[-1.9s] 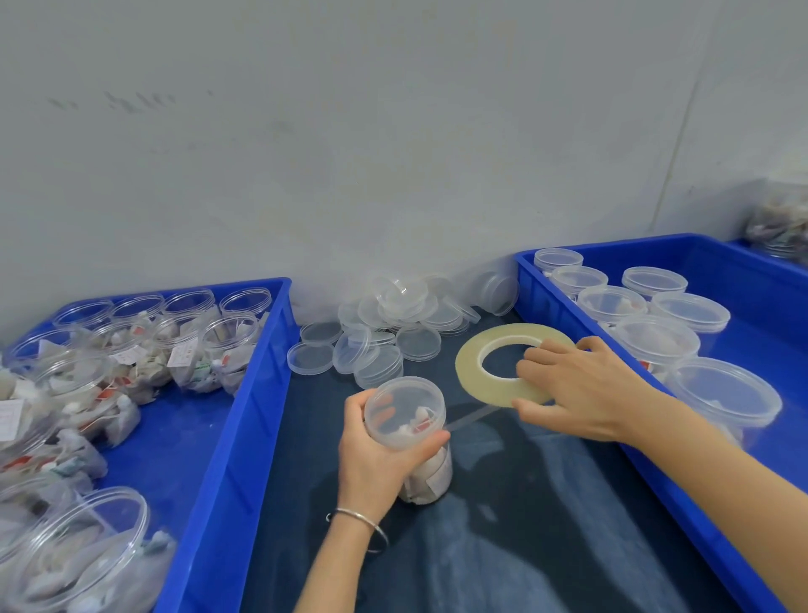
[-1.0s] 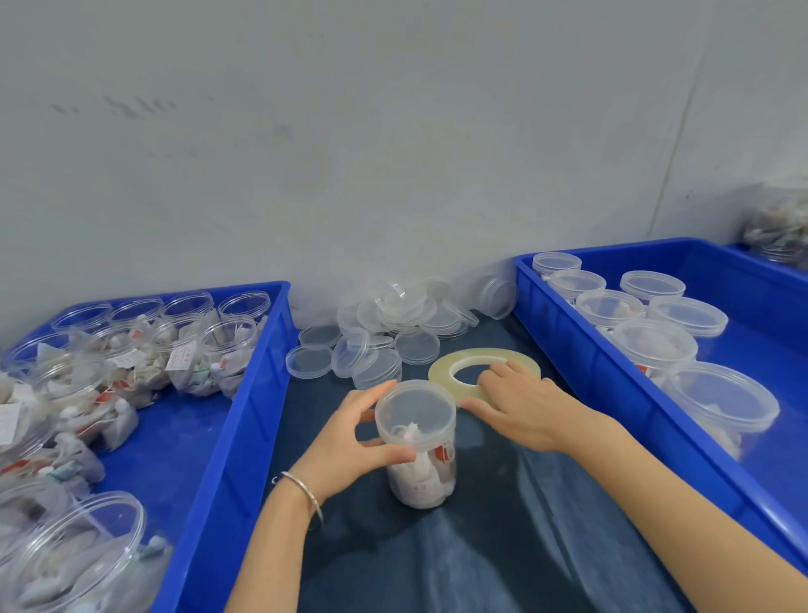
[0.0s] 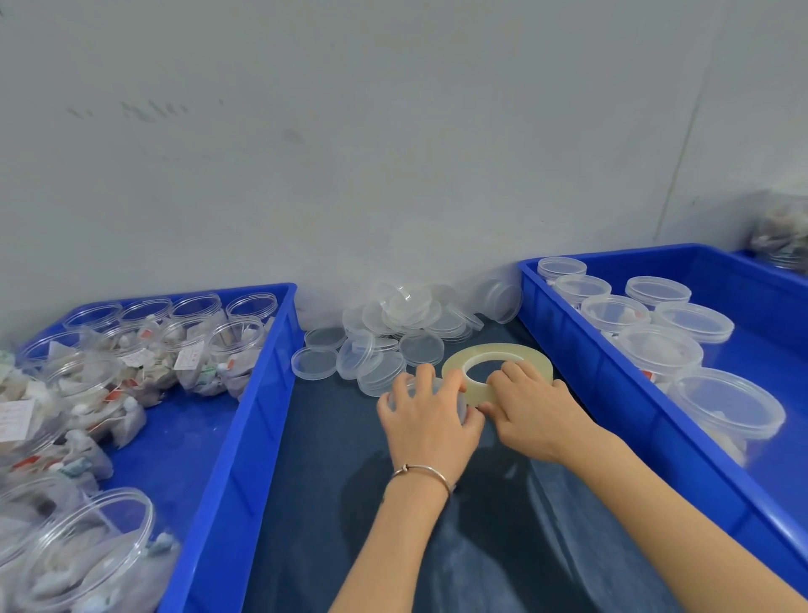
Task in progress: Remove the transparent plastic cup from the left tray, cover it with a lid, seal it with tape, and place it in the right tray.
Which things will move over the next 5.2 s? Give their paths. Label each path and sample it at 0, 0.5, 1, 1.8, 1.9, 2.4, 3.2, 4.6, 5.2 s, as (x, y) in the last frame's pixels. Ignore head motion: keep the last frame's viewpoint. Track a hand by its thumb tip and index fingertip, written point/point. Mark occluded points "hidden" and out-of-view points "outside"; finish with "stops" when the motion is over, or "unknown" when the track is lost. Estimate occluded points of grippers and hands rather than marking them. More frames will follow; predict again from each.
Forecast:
roll of clear yellowish tape: (497, 373) (521, 380) (536, 392) (490, 439) stops
clear plastic cup of sachets: (429, 432) (430, 426) (430, 417) (448, 377) (512, 340) (750, 334) (682, 326) stops
clear plastic cup of sachets: (101, 562) (101, 562) (101, 562) (101, 562) (101, 562) (101, 562) (101, 562) (112, 573) (110, 528)
left hand: (469, 400)/(457, 383) (471, 393)/(458, 381) (451, 374)/(449, 366) (488, 379)/(472, 326) (550, 356)/(531, 294) unknown
right hand: (477, 397)/(492, 396) (481, 395)/(501, 397) (479, 405)/(496, 403) (459, 423)/(482, 338) (504, 376)/(533, 296) (709, 337)/(793, 325) (750, 339)/(720, 350) (159, 485)/(153, 439) (164, 454)/(132, 434)

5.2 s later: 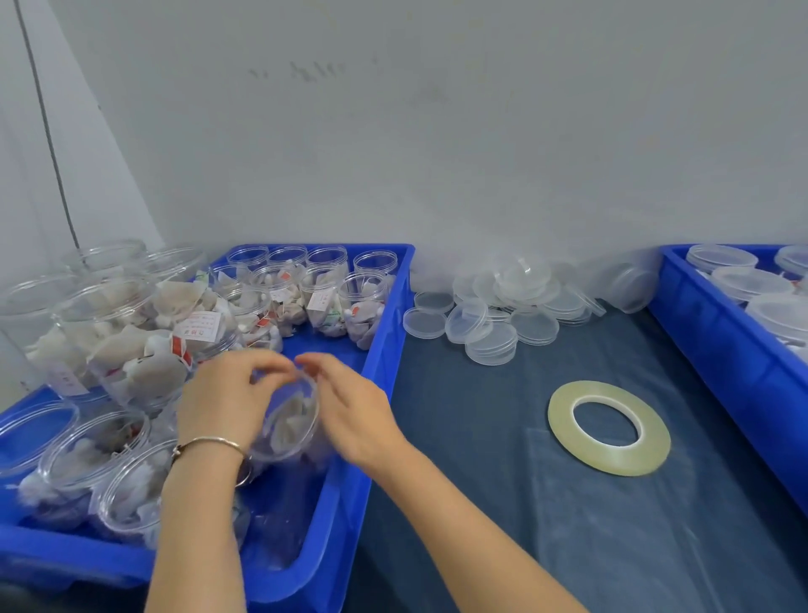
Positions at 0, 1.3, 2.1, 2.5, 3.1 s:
clear plastic cup of sachets: (288, 420) (524, 418) (525, 416) (526, 417) (531, 434)
round translucent plastic lid: hidden hidden (500, 351) (523, 351) (533, 398)
left hand: (291, 363)/(303, 365) (565, 454)/(512, 392) (567, 451)/(516, 396) (566, 450)/(512, 392) (551, 457)/(531, 411)
right hand: (322, 372)/(298, 351) (507, 369)/(492, 331) (492, 378)/(497, 353) (508, 362)/(523, 322) (495, 412)/(496, 364)

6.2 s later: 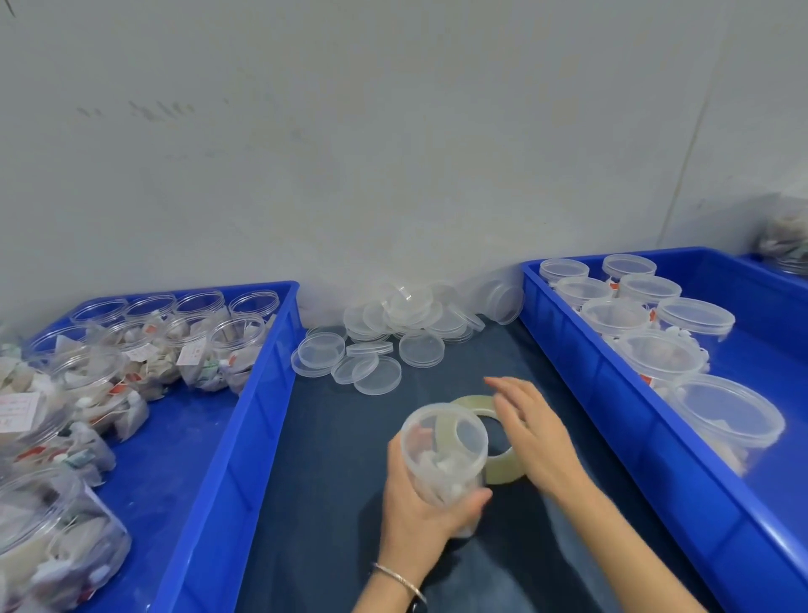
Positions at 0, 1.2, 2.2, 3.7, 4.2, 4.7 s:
roll of clear yellowish tape: (486, 439) (531, 436) (555, 407) (559, 449) (555, 448) (552, 448)
left hand: (498, 508)/(439, 429) (475, 403)/(475, 388) (459, 409)/(443, 390) (401, 486)/(402, 478) (403, 470)/(406, 461) (403, 448)/(405, 417)
right hand: (482, 419)/(474, 396) (506, 498)/(527, 470) (546, 432)/(554, 382) (499, 468)/(480, 436) (497, 465)/(480, 435) (495, 474)/(476, 441)

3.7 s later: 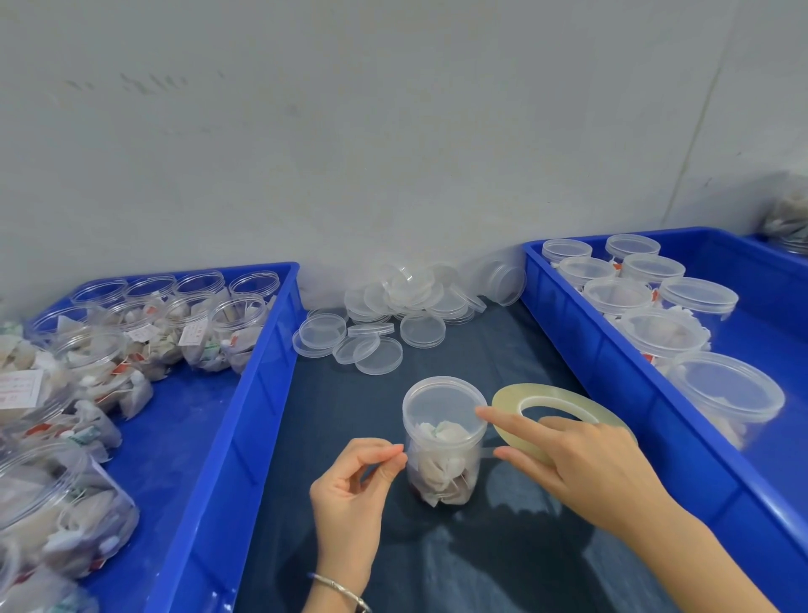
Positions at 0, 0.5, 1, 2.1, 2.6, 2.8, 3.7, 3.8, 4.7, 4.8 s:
roll of clear yellowish tape: (559, 423) (555, 422) (553, 422) (559, 400) (515, 360) (492, 363) (523, 400) (524, 394) (482, 365) (481, 364)
clear plastic cup of sachets: (444, 442) (444, 442) (445, 440) (442, 441) (443, 445) (445, 447) (424, 452) (419, 453) (408, 448) (410, 449)
round translucent plastic lid: (444, 408) (444, 408) (445, 407) (440, 411) (442, 413) (445, 414) (422, 419) (415, 419) (404, 416) (406, 416)
left hand: (403, 460)/(404, 452) (404, 445)/(408, 435) (405, 424)/(406, 394) (472, 464)/(428, 389) (465, 476)/(434, 391) (458, 482)/(438, 389) (463, 463)/(409, 378) (452, 468)/(411, 385) (415, 469)/(413, 386) (459, 461)/(422, 392)
right hand: (500, 441)/(481, 411) (498, 439)/(481, 410) (496, 447)/(477, 416) (562, 427)/(584, 432) (498, 379)/(521, 382) (476, 386)/(501, 387) (503, 429)/(535, 421) (522, 417)/(548, 418) (463, 398)/(487, 393) (460, 397)/(483, 391)

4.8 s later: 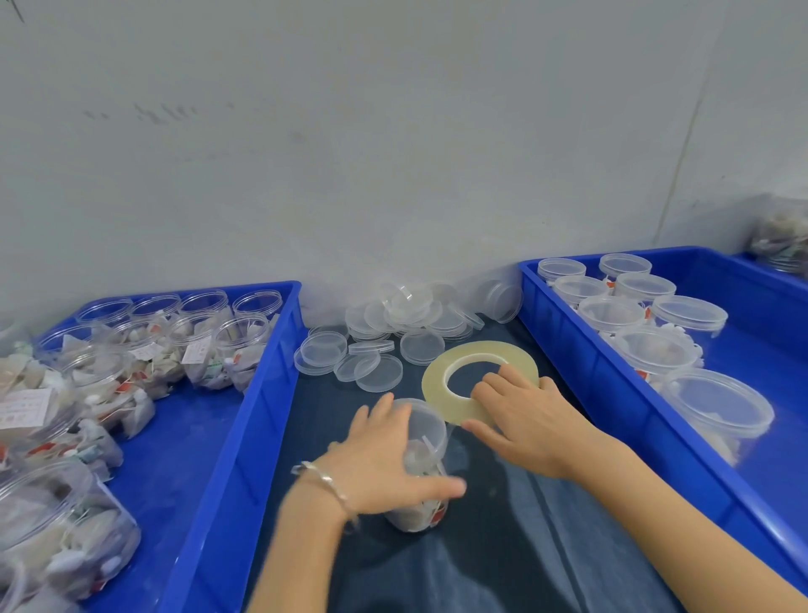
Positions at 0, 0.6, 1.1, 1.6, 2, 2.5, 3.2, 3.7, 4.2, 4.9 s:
roll of clear yellowish tape: (480, 382) (474, 378) (475, 385) (495, 378) (504, 387) (495, 403) (483, 441) stops
clear plastic cup of sachets: (412, 465) (412, 459) (404, 454) (402, 445) (404, 426) (390, 407) (551, 356) (772, 348) (715, 352) (661, 321)
round translucent plastic lid: (408, 434) (405, 424) (396, 422) (398, 415) (399, 392) (368, 374) (542, 347) (780, 317) (719, 335) (662, 307)
left hand: (460, 477)/(422, 409) (459, 418)/(439, 401) (439, 413)/(430, 397) (438, 406)/(431, 385) (435, 392)/(432, 372) (391, 357)/(387, 352) (587, 371)/(567, 313) unknown
right hand: (460, 414)/(482, 408) (452, 409)/(475, 404) (449, 410)/(471, 413) (458, 435)/(487, 433) (454, 388)/(476, 397) (440, 423)/(469, 438) (537, 393)/(553, 311) (703, 355)/(798, 354) (733, 339)/(714, 366) (389, 350)/(385, 310)

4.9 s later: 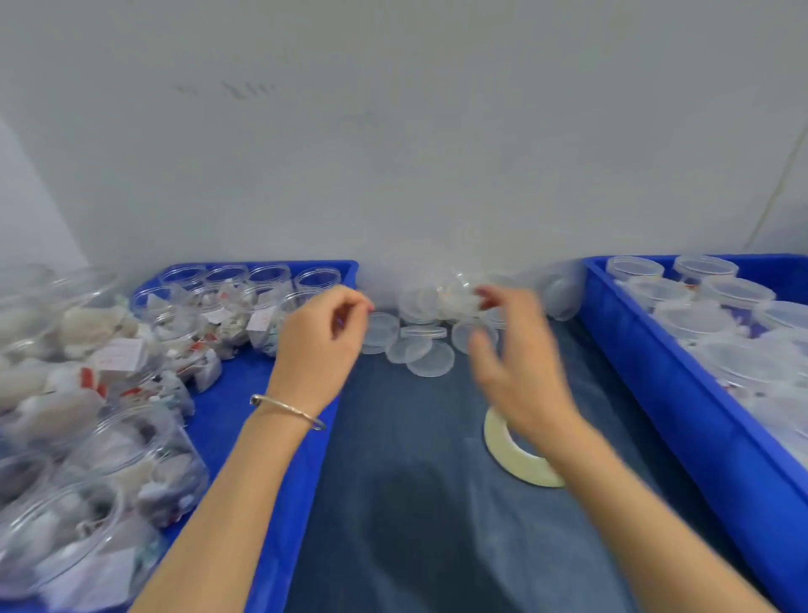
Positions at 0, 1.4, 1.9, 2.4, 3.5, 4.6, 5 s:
clear plastic cup of sachets: (44, 389) (8, 364) (142, 323) (421, 407) (432, 426) (470, 464) (481, 472)
round translucent plastic lid: hidden hidden hidden hidden (463, 371) (469, 424) (478, 436)
left hand: (352, 314)/(365, 316) (55, 336)/(28, 302) (231, 299)/(233, 285) (456, 403)/(400, 339) (466, 454)/(427, 405) (499, 465)/(479, 418) (495, 476)/(492, 427)
right hand: (457, 334)/(456, 294) (263, 409)/(259, 358) (252, 422)/(287, 332) (416, 462)/(430, 413) (454, 364)/(466, 377) (429, 444)/(439, 394) (451, 461)/(437, 421)

